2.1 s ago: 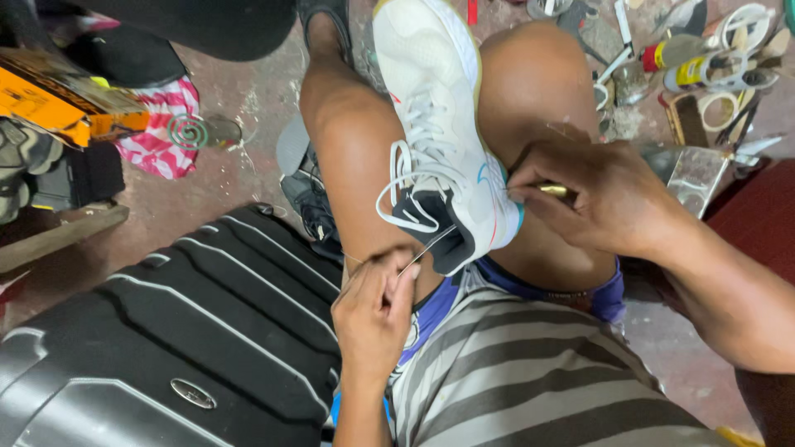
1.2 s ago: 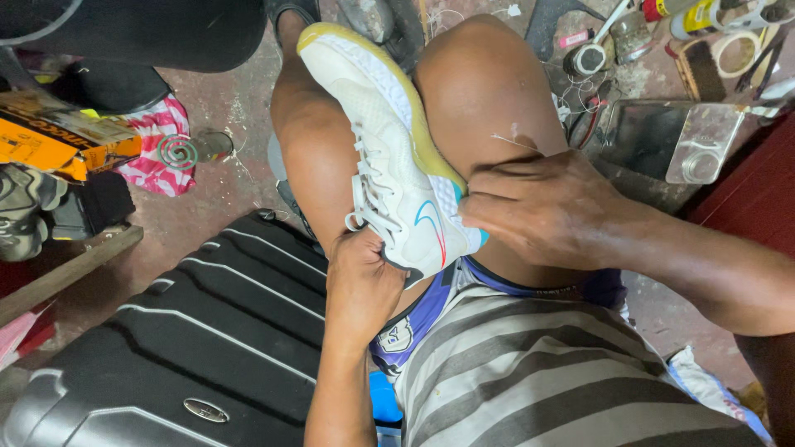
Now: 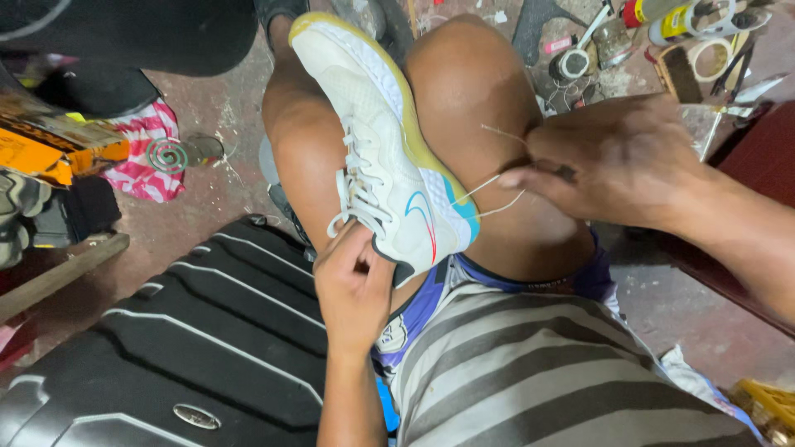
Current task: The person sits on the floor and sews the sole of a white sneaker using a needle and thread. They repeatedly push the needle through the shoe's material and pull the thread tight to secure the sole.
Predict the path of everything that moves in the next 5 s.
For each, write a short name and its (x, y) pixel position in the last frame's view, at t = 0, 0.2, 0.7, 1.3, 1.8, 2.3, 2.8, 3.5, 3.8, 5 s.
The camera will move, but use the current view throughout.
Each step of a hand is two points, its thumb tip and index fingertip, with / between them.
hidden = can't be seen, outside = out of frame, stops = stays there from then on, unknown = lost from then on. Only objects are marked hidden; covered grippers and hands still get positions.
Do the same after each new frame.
brass-handled stitching awl: (547, 173) (553, 190) hidden hidden hidden (550, 205) (490, 205) (481, 211) (487, 206) (442, 199)
white sewing thread: (484, 192) (485, 205) (501, 211) (502, 165) (492, 163) (496, 194) (463, 193) (322, 269) (483, 150) (483, 150)
left hand: (393, 239)/(387, 230) (376, 271)/(352, 259) (453, 230)/(452, 206) (486, 245)/(437, 165) (500, 248)/(423, 160) (380, 249)/(373, 238) (381, 247)/(376, 236) (268, 285)/(275, 317) (398, 247)/(393, 222) (410, 245)/(406, 232)
right hand: (507, 188)/(564, 164) (514, 210)/(555, 187) (488, 248)/(490, 192) (468, 242)/(465, 230) (567, 185)/(551, 156) (522, 237)/(504, 177) (445, 250)/(450, 179) (437, 251)/(439, 183) (458, 253)/(453, 158) (414, 200)/(425, 205)

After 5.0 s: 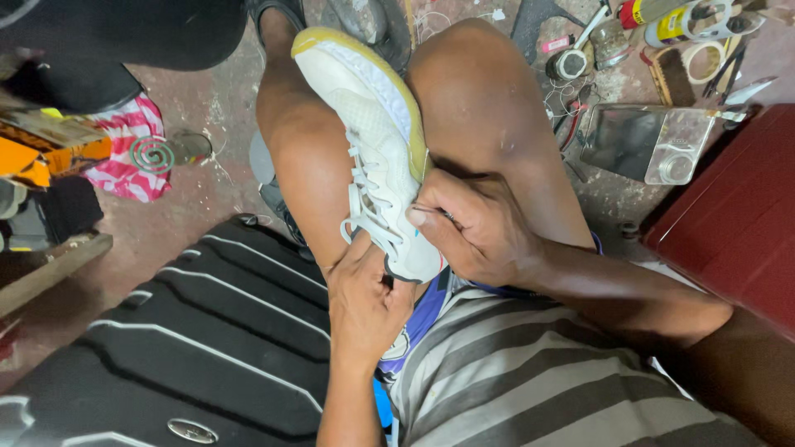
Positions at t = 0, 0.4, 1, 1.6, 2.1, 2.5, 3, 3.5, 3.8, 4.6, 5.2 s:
white sneaker: (379, 151) (384, 147) (385, 154) (393, 153) (390, 160) (420, 159) (465, 136) (433, 141) (432, 148) (408, 158) (400, 163)
brass-handled stitching awl: (443, 214) (483, 196) (499, 227) (495, 223) (491, 219) (531, 204) (560, 203) (525, 200) (535, 204) hidden hidden
white sewing thread: (426, 161) (426, 161) (426, 161) (426, 161) (364, 287) (339, 279) (339, 279) (339, 279) (371, 260) (480, 160) (471, 157)
left hand: (410, 257)/(405, 244) (424, 263)/(395, 255) (420, 247)/(418, 231) (435, 247)/(423, 238) (340, 294)/(353, 298) (237, 305)/(225, 285) (219, 265)/(221, 245) (263, 103)/(263, 96) (331, 238)/(339, 223) (375, 244)/(387, 231) (389, 250)/(399, 262)
right hand: (414, 214)/(426, 219) (462, 202)/(463, 205) (494, 238)/(469, 215) (496, 246)/(474, 224) (469, 223)/(478, 216) (504, 211)/(496, 201) (521, 201)/(523, 201) (498, 205)/(497, 199) (502, 213)/(501, 203) (491, 231)/(479, 219) (501, 230)/(484, 221)

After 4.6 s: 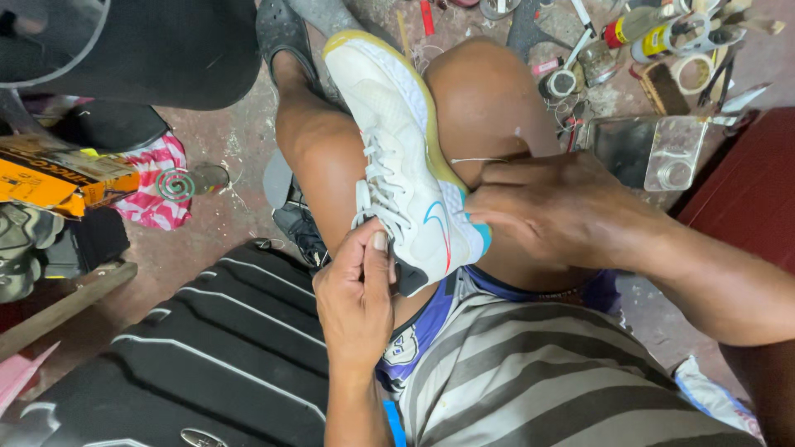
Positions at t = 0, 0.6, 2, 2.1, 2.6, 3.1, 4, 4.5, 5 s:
white sneaker: (407, 159) (401, 166) (401, 169) (401, 167) (411, 172) (401, 179) (399, 158) (400, 167) (405, 162)
white sewing thread: (475, 160) (467, 161) (373, 277) (414, 262) (486, 154) (486, 154) (404, 266) (467, 164) (481, 160)
left hand: (379, 239)/(390, 228) (393, 249)/(403, 261) (350, 283)/(340, 266) (411, 280)/(392, 254) (382, 251)/(372, 239) (301, 251)/(289, 242) (382, 260)/(393, 261) (421, 254)/(425, 239) (426, 254)/(423, 246)
right hand: (487, 223)/(476, 213) (496, 222)/(480, 214) (486, 218)/(478, 203) (492, 212)/(481, 200) (501, 211)/(495, 202) (494, 212)/(491, 203) (484, 221)/(480, 204) (485, 233)/(476, 219) (495, 231)/(490, 216)

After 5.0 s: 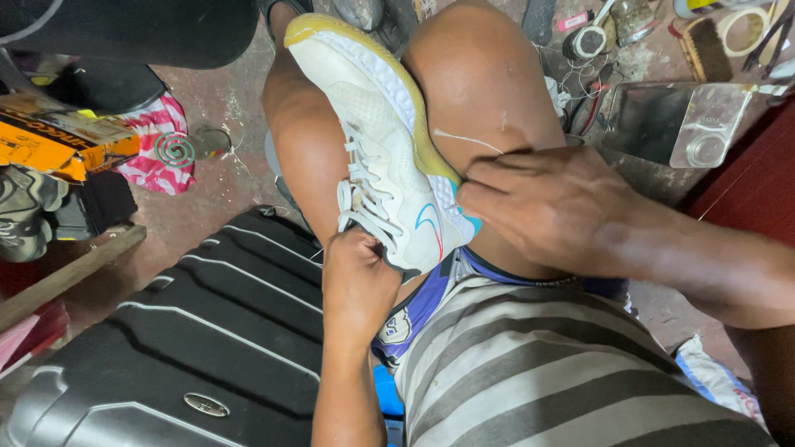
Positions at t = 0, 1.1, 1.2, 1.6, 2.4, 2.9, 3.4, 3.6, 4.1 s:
white sneaker: (385, 144) (377, 151) (374, 149) (376, 150) (369, 155) (380, 151) (391, 142) (391, 140) (387, 150)
brass-handled stitching awl: hidden (459, 201) hidden hidden hidden hidden hidden hidden (562, 237)
white sewing thread: (470, 140) (453, 132) (448, 132) (450, 135) (472, 189) (485, 210) (476, 216) (506, 245) (489, 236)
left hand: (410, 241)/(408, 233) (404, 240)/(391, 258) (401, 242)/(389, 256) (403, 238)/(390, 256) (358, 278)/(343, 267) (480, 220)/(474, 204) (443, 217)/(437, 212) (428, 222)/(414, 203) (447, 249)/(451, 188)
right hand: (479, 217)/(473, 201) (462, 216)/(492, 192) (481, 214)/(483, 201) (504, 217)/(478, 205) (514, 194)/(543, 177) (507, 217)/(530, 195) (493, 235)/(486, 197) (506, 230)/(489, 194) (517, 249)/(513, 237)

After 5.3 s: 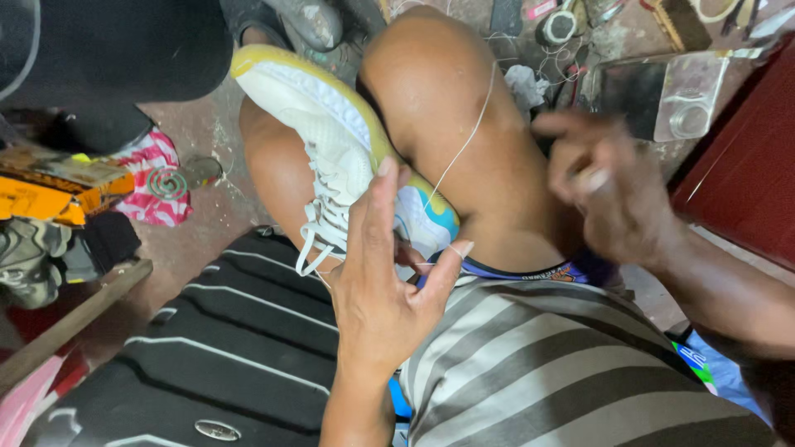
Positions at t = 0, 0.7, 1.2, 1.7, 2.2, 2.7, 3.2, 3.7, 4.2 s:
brass-handled stitching awl: hidden (503, 216) (448, 221) (476, 220) (486, 218) (415, 202) (444, 188) (517, 223) (473, 221)
white sewing thread: (460, 151) (457, 199) (311, 293) (453, 157) (491, 153) stops
left hand: (465, 243)/(384, 162) (366, 280)/(364, 263) (271, 309)/(280, 341) (382, 262)/(368, 263) (381, 258)/(366, 293) (393, 255)/(383, 232) (385, 277)/(374, 263) (408, 249)/(401, 239) (410, 249)/(402, 237)
right hand: (560, 166)/(538, 132) (474, 266)/(447, 183) (410, 273)/(400, 186) (476, 265)/(441, 163) (458, 230)/(465, 216) (380, 206)/(400, 209) (413, 200)/(422, 204) (476, 230)/(453, 208) (472, 229)/(443, 212)

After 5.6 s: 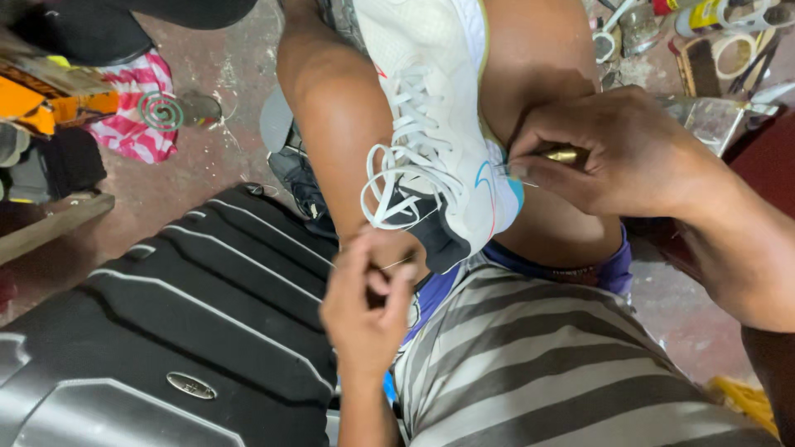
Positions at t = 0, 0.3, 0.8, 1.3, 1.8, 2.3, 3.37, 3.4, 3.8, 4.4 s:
white sneaker: (441, 124) (445, 119) (443, 118) (445, 120) (442, 117) (448, 121) (447, 113) (447, 113) (460, 108) (458, 119)
brass-handled stitching awl: (558, 155) (559, 160) (547, 167) (534, 174) (522, 180) (608, 178) (603, 217) (595, 216) (599, 207) (605, 193)
white sewing thread: (397, 263) (408, 260) (369, 253) (595, 122) (518, 180) (534, 182) (537, 214) (535, 215) (574, 131) (575, 131)
left hand: (403, 269)/(370, 239) (358, 304)/(369, 299) (451, 217)/(449, 207) (460, 228)/(452, 216) (441, 217)/(435, 225) (411, 260)/(396, 240) (519, 223)/(512, 152) (521, 223)/(512, 147) (557, 229)/(525, 120) (411, 262)/(415, 241)
right hand: (523, 172)/(525, 155) (526, 177)/(526, 161) (523, 200)/(522, 182) (545, 207)/(538, 185) (512, 205)/(571, 174) (563, 196)/(607, 171) (558, 229)/(559, 214) (549, 229)/(549, 212) (635, 72)/(664, 46) (581, 204)/(565, 153)

